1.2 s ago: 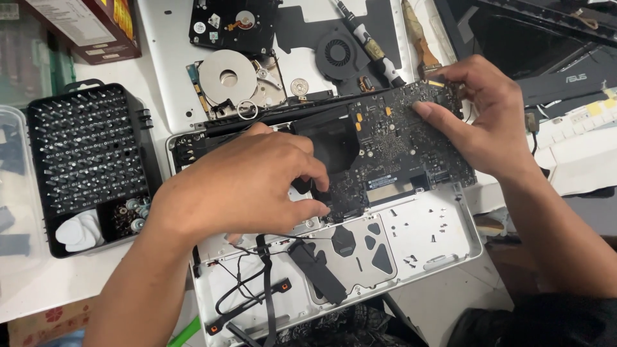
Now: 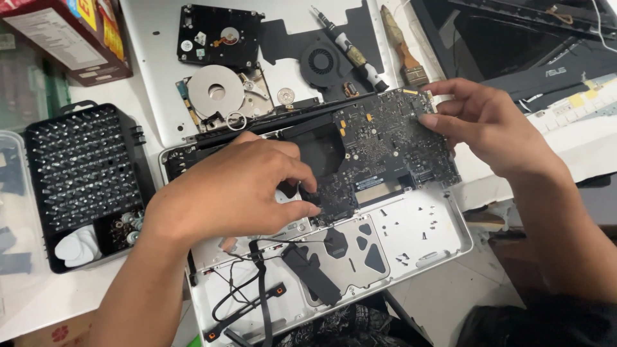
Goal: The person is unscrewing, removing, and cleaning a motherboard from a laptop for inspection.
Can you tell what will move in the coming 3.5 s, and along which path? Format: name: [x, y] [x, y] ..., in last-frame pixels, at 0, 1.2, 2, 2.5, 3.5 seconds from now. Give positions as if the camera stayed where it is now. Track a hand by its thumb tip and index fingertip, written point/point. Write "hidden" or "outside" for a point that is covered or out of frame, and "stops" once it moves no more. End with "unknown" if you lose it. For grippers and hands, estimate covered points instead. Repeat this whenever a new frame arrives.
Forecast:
black laptop motherboard: [380, 152] [355, 138] [388, 158] [391, 151] [415, 128]
left hand: [318, 211]/[314, 200] [319, 149]/[322, 148] [353, 172]/[351, 172] [368, 155]/[361, 162] [440, 138]/[418, 137]
right hand: [428, 120]/[422, 96] [422, 115]/[409, 103] [464, 151]/[445, 135] [438, 205]/[441, 160] [428, 163]/[434, 141]

